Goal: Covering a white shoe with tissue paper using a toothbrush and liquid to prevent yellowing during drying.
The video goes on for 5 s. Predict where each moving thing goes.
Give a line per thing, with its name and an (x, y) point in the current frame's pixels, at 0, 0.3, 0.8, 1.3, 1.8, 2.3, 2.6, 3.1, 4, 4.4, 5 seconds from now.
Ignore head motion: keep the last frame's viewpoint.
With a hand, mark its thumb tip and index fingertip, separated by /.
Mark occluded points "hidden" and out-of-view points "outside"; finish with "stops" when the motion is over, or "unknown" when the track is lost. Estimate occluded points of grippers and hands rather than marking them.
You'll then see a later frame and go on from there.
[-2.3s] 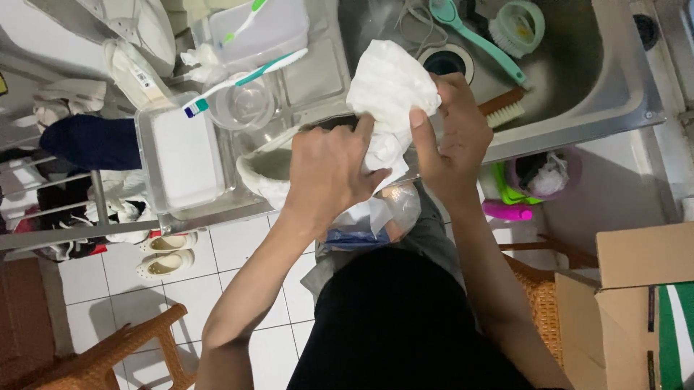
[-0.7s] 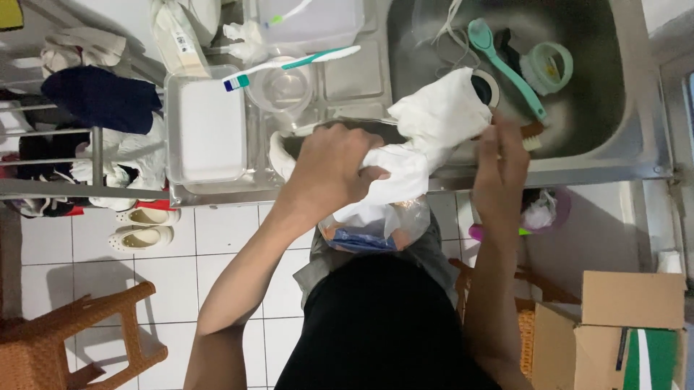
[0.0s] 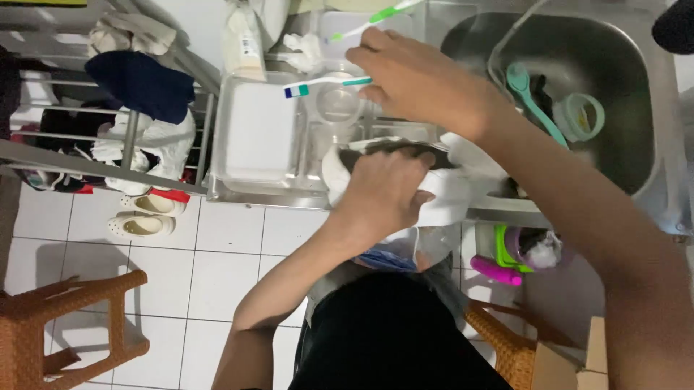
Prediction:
white shoe covered in tissue: (412, 175) (412, 171) (412, 170) (419, 165) (430, 172) (433, 173) (428, 170) (422, 167) (399, 154) (405, 162) (417, 145)
white and teal toothbrush: (349, 81) (352, 67) (372, 81) (410, 75) (481, 192) (472, 191) (466, 210) (469, 199) (377, 80) (396, 81) (503, 126)
left hand: (425, 199)/(417, 175) (424, 194)/(409, 193) (413, 193)/(414, 191) (433, 183)/(412, 177) (422, 187)/(429, 154) (380, 199)/(328, 136) (367, 193)/(332, 127) (359, 173)/(346, 125) (370, 188)/(349, 129) (378, 192)/(354, 125) (377, 162)/(343, 118)
right hand: (366, 93)/(355, 63) (374, 66)/(371, 65) (376, 74)/(398, 74) (421, 66)/(467, 83) (490, 195)/(487, 184) (483, 197)/(481, 196) (480, 211)/(476, 213) (485, 199)/(478, 197) (384, 79)/(400, 75) (412, 57)/(412, 73) (531, 127)/(519, 118)

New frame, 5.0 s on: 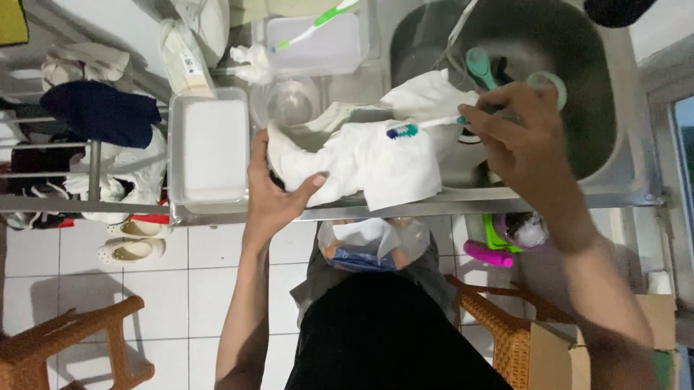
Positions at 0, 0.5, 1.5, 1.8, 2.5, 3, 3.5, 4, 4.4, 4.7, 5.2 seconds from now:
white shoe covered in tissue: (363, 149) (361, 144) (361, 144) (362, 147) (361, 148) (359, 145) (360, 142) (361, 141) (361, 138) (363, 135) (366, 135)
white and teal toothbrush: (448, 120) (445, 130) (422, 179) (428, 179) (418, 166) (431, 190) (432, 191) (447, 197) (456, 176) (458, 171) (468, 147)
left hand: (323, 172)/(286, 130) (319, 166)/(282, 122) (317, 165)/(276, 112) (320, 169)/(270, 110) (318, 172)/(265, 107) (316, 170)/(261, 107) (315, 164)/(264, 105) (316, 164)/(265, 103) (320, 165)/(271, 103) (319, 164)/(269, 104) (321, 162)/(275, 105)
right hand: (473, 119)/(460, 111) (470, 123)/(445, 127) (460, 176)/(418, 171) (455, 181)/(435, 186) (438, 167)/(419, 170) (437, 190)/(430, 188) (445, 199)/(433, 189) (471, 199)/(457, 193) (468, 170)/(464, 174) (468, 157)/(464, 171) (483, 150)/(465, 131)

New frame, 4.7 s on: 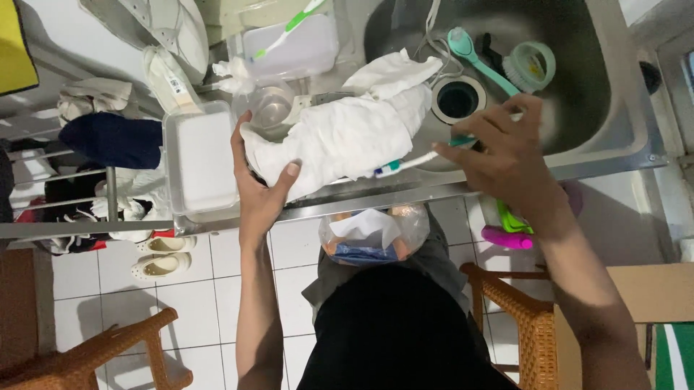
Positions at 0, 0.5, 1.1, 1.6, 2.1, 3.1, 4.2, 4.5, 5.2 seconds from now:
white and teal toothbrush: (436, 154) (446, 128) (457, 127) (453, 129) (441, 136) (442, 128) (411, 160) (410, 167) (407, 173)
right hand: (443, 139)/(442, 152) (460, 130)/(441, 113) (465, 131)/(467, 123) (458, 108)/(465, 111) (446, 128)/(442, 126) (441, 119)/(445, 116) (418, 149)/(419, 153) (420, 162)/(421, 157) (413, 173)/(414, 170)

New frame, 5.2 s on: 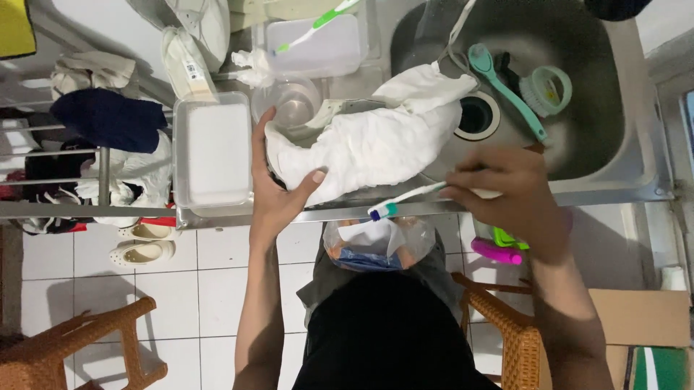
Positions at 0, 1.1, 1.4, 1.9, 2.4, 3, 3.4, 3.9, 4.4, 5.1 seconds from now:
white shoe covered in tissue: (363, 141) (364, 149) (362, 151) (362, 152) (361, 153) (362, 153) (362, 154) (370, 156) (374, 170) (370, 173)
white and teal toothbrush: (432, 187) (415, 151) (418, 145) (422, 137) (418, 130) (425, 136) (425, 152) (459, 169) (512, 168) (438, 249)
left hand: (319, 170)/(265, 106) (329, 181)/(285, 128) (328, 184)/(284, 127) (327, 184)/(278, 123) (327, 185)/(276, 121) (327, 185)/(275, 120) (327, 185)/(275, 120) (333, 194)/(300, 139) (337, 210)/(307, 150) (327, 254)/(307, 245)
right hand: (437, 187)/(439, 185) (417, 146)/(430, 147) (424, 142)/(437, 137) (430, 129)/(435, 133) (429, 126)/(435, 127) (438, 129)/(437, 131) (433, 148)/(437, 145) (460, 166)/(471, 163) (514, 183)/(499, 181) (420, 252)/(424, 237)

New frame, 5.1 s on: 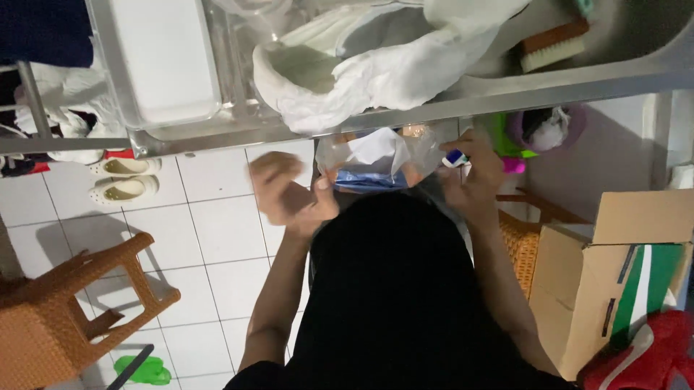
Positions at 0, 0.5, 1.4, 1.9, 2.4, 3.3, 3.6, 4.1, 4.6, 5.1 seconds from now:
white shoe covered in tissue: (374, 60) (374, 60) (374, 60) (374, 60) (374, 60) (374, 60) (374, 60) (374, 60) (374, 60) (396, 45)
white and teal toothbrush: (459, 160) (400, 163) (520, 143) (591, 219) outside outside outside outside outside (261, 154)
white tissue sheet: (372, 147) (360, 148) (384, 186) (409, 136) (390, 204) (394, 85) outside (268, 71) (266, 75) (249, 71)
left hand: (327, 176)/(301, 166) (359, 148)/(345, 146) (317, 153)/(289, 111) (339, 150)/(226, 43) (283, 216)/(296, 240) (181, 238)/outside outside (173, 103)/outside (180, 98)/(106, 13) (261, 126)/(216, 43)
right hand: (438, 165)/(441, 148) (387, 158)/(399, 141) (447, 198)/(509, 68) (490, 163)/(595, 44) (529, 134)/(538, 106) outside outside outside outside (291, 117)/(265, 40)

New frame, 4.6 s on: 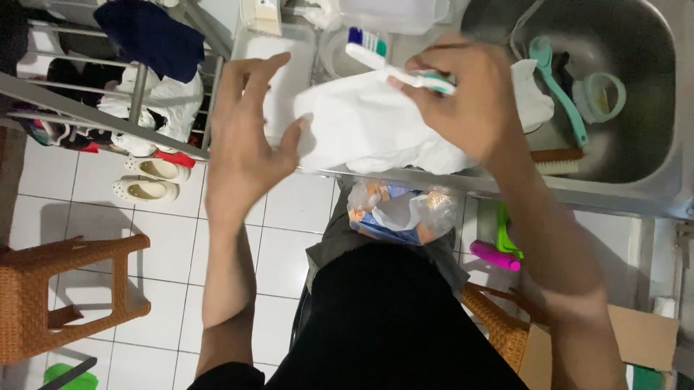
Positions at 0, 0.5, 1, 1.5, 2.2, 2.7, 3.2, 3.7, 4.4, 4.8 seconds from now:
white shoe covered in tissue: (434, 146) (448, 125) (443, 124) (430, 124) (445, 126) (450, 129) (451, 133) (441, 126) (431, 126) (429, 128)
white and teal toothbrush: (412, 76) (335, 170) (305, 162) (448, 189) (504, 210) (534, 203) (529, 199) (503, 165) (538, 176) (538, 142)
white tissue sheet: (363, 119) (358, 114) (345, 118) (368, 146) (401, 150) (417, 147) (380, 160) (365, 128) (357, 135) (356, 142)
left hand: (299, 119)/(288, 60) (353, 148)/(337, 93) (347, 141)/(348, 99) (364, 134)/(388, 124) (409, 133)/(372, 139) (423, 156)/(418, 122) (414, 168)/(427, 107) (348, 129)/(355, 84) (337, 145)/(323, 102) (344, 159)/(336, 119)
right hand: (406, 78)/(417, 73) (365, 152)/(369, 99) (346, 124)/(357, 92) (444, 117)/(447, 90) (476, 148)/(443, 129) (505, 152)/(466, 134) (504, 152)/(474, 147) (464, 151)/(458, 156) (533, 152)/(531, 151) (517, 134)/(509, 136)

